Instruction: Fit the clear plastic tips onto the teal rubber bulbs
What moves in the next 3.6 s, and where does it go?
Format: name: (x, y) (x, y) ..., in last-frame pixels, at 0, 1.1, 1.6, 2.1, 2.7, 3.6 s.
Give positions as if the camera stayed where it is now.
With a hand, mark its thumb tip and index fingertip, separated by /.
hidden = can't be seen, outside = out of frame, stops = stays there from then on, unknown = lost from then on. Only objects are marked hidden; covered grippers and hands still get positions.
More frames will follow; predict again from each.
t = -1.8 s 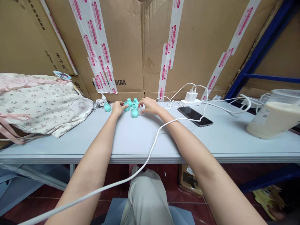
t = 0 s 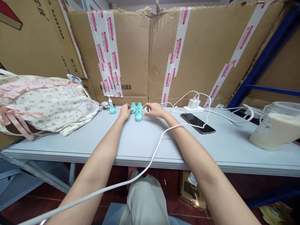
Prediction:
teal rubber bulb: (112, 110) (112, 107) (138, 101) (137, 103) (136, 102) (140, 103)
translucent white nozzle tip: (110, 101) (111, 99) (145, 95) (144, 100) (145, 97) (149, 96)
left hand: (133, 110)/(132, 108) (114, 104)/(112, 104) (141, 102)/(141, 97) (139, 103)/(139, 100) (139, 99)/(137, 99) (146, 100)/(147, 96)
right hand: (143, 115)/(144, 109) (142, 106)/(144, 107) (145, 99)/(146, 86) (146, 99)/(145, 100) (144, 98)/(145, 99) (147, 97)/(146, 96)

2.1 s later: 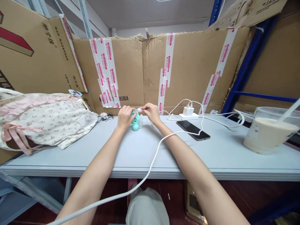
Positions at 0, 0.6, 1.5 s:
left hand: (136, 113)/(135, 111) (135, 110)/(133, 110) (141, 110)/(142, 106)

